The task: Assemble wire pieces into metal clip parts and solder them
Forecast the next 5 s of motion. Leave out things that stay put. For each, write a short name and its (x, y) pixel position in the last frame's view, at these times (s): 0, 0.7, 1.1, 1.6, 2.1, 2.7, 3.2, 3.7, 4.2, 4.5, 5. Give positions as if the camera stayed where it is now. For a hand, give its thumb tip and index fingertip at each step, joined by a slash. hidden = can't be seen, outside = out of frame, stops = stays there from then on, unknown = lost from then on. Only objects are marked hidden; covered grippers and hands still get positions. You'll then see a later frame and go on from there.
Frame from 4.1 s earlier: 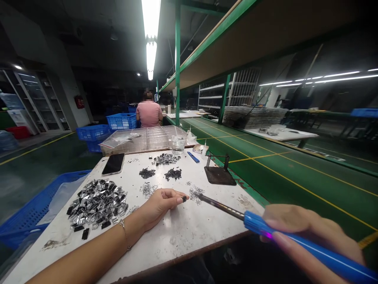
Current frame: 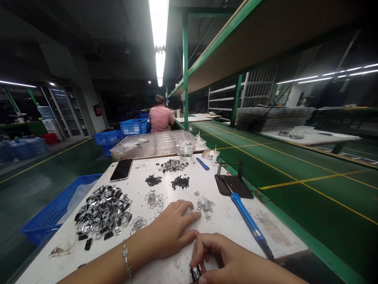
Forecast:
small black and silver metal clip: (196, 273) (206, 217) (206, 216) (201, 219) (198, 233) (198, 237) (197, 234) (197, 225) (196, 228) (198, 232) (197, 228)
left hand: (198, 233)/(204, 216) (184, 217)/(193, 211) (186, 215)/(190, 213) (184, 207)/(187, 209) (196, 227)/(200, 228) (198, 237)/(197, 235) (195, 232)/(201, 235) (194, 226)/(195, 224) (190, 230)/(194, 228) (191, 235)/(195, 233) (193, 231)/(194, 231)
right hand: outside/(197, 268) (205, 220)/(205, 216) (205, 218)/(205, 215) (200, 221)/(197, 215) (201, 231)/(194, 232) (202, 238)/(196, 238) (202, 235)/(195, 233) (198, 227)/(195, 220) (199, 229)/(197, 229) (201, 235)/(201, 232) (198, 232)/(198, 229)

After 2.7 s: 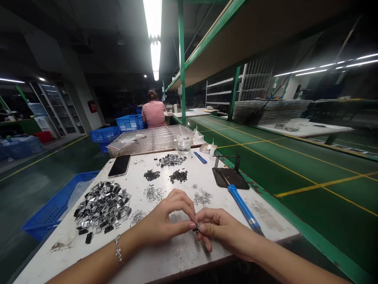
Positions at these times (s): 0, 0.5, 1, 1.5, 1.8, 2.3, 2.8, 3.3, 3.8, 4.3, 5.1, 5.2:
small black and silver metal clip: (196, 227) (195, 225) (195, 216) (194, 219) (196, 222) (195, 219) (195, 217) (195, 224) (194, 225) (197, 218) stops
left hand: (196, 227)/(195, 225) (194, 223)/(199, 225) (192, 217)/(194, 215) (189, 221)/(192, 219) (190, 225)/(193, 223) (191, 222)/(192, 221) (191, 220)/(192, 219) (189, 228)/(193, 227) (190, 230)/(192, 227) (191, 222)/(195, 221) (190, 223)/(193, 222) (189, 223)/(192, 222)
right hand: (200, 228)/(195, 228) (200, 225)/(193, 224) (196, 218)/(194, 211) (197, 220)/(195, 219) (199, 225)/(199, 222) (196, 223)/(197, 219) (196, 219)/(195, 218) (200, 226)/(196, 225) (200, 227)/(198, 228) (199, 220)/(200, 220) (196, 219)/(199, 219) (196, 220)/(199, 220)

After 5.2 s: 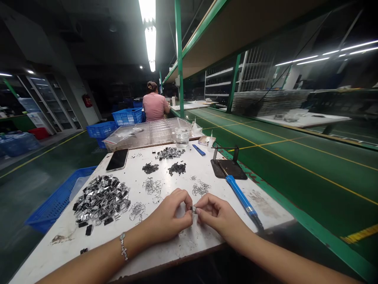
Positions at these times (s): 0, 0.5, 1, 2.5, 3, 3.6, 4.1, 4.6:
small black and silver metal clip: (194, 209) (195, 207) (193, 209) (192, 209) (193, 211) (192, 216) (191, 221) (190, 221)
left hand: (188, 213)/(191, 211) (190, 211)/(192, 211) (191, 214)/(191, 217) (190, 210)/(190, 224) (189, 216)/(192, 224) (188, 220)/(188, 225) (185, 226)/(185, 229) (185, 226)/(186, 229)
right hand: (195, 209)/(198, 209) (196, 208)/(199, 208) (196, 210)/(198, 211) (194, 212)/(194, 207) (196, 218)/(196, 212) (197, 218)/(194, 217) (195, 221)/(191, 223) (195, 221)/(191, 224)

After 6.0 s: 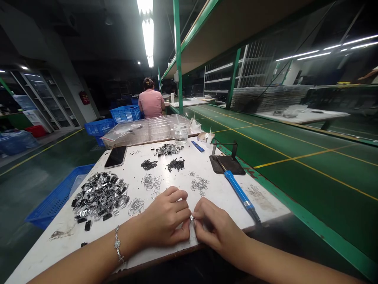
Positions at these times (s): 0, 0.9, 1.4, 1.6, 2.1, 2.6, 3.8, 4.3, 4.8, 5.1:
blue soldering iron: (233, 183) (233, 183) (235, 184) (245, 184) (269, 200) (256, 184) (221, 209) (219, 210) (220, 212) (221, 214)
small black and silver metal clip: (192, 218) (195, 205) (184, 187) (183, 188) (184, 189) (186, 191) (206, 226) (206, 226) (207, 231) (208, 235)
left hand: (189, 220)/(188, 221) (190, 207)/(200, 204) (182, 185)/(186, 184) (180, 184)/(185, 184) (181, 186)/(186, 187) (185, 191)/(189, 189) (205, 234)/(200, 221) (204, 235)/(197, 222) (206, 240)/(198, 227) (207, 246)/(201, 233)
right hand: (198, 222)/(200, 225) (197, 201)/(198, 195) (246, 190)/(236, 191) (247, 191)/(243, 194) (275, 192)/(284, 204) (253, 190)/(251, 181) (213, 228)/(222, 231) (212, 231)/(220, 230) (213, 235)/(221, 236) (215, 242)/(222, 240)

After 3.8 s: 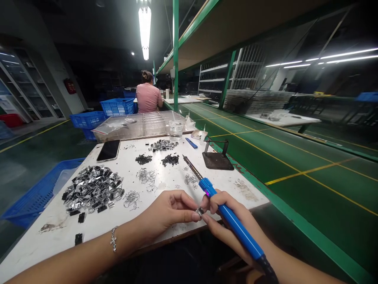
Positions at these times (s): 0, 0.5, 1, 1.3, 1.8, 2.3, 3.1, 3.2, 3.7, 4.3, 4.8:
blue soldering iron: (215, 197) (213, 197) (214, 199) (214, 201) (214, 204) (214, 201) (218, 198) (218, 198) (240, 183) (269, 213) (263, 215)
small black and silver metal clip: (200, 212) (200, 212) (201, 217) (202, 220) (202, 224) (197, 221) (199, 214) (199, 215) (193, 199) (187, 191) (188, 193)
left hand: (200, 219)/(194, 209) (199, 220)/(192, 210) (200, 224)/(193, 214) (201, 229)/(196, 218) (201, 231)/(195, 222) (196, 224)/(193, 215) (198, 218)/(204, 211) (198, 220)/(204, 213) (190, 201)/(196, 195) (185, 191)/(190, 189) (187, 192)/(191, 189)
right hand: (206, 214)/(214, 216) (206, 216)/(213, 215) (206, 220)/(213, 220) (208, 226)/(214, 224) (209, 228)/(214, 227) (205, 227)/(214, 233) (206, 215)/(212, 218) (205, 215)/(212, 217) (243, 195)/(231, 181) (275, 197)/(299, 223) (262, 203)/(284, 227)

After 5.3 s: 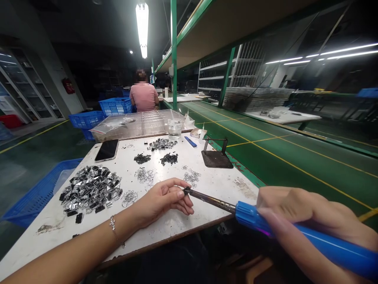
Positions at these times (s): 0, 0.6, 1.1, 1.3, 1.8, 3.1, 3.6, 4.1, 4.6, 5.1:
blue soldering iron: (261, 219) (261, 224) (266, 223) (261, 222) (258, 224) (257, 226) (238, 189) (231, 177) stops
small black and silver metal clip: (186, 191) (187, 191) (186, 191) (187, 192) (187, 191) (187, 192) (179, 178) (181, 183) (183, 196) (190, 199)
left hand: (186, 191)/(190, 187) (186, 192)/(191, 187) (185, 191)/(191, 188) (185, 192)/(191, 189) (185, 192)/(191, 189) (186, 192)/(191, 188) (178, 179)/(181, 178) (181, 184)/(182, 180) (188, 199)/(189, 192) (187, 197)/(188, 191)
right hand: (262, 212)/(286, 238) (260, 217)/(284, 245) (267, 224)/(289, 249) (263, 219)/(287, 245) (261, 218)/(289, 252) (252, 218)/(281, 248) unknown

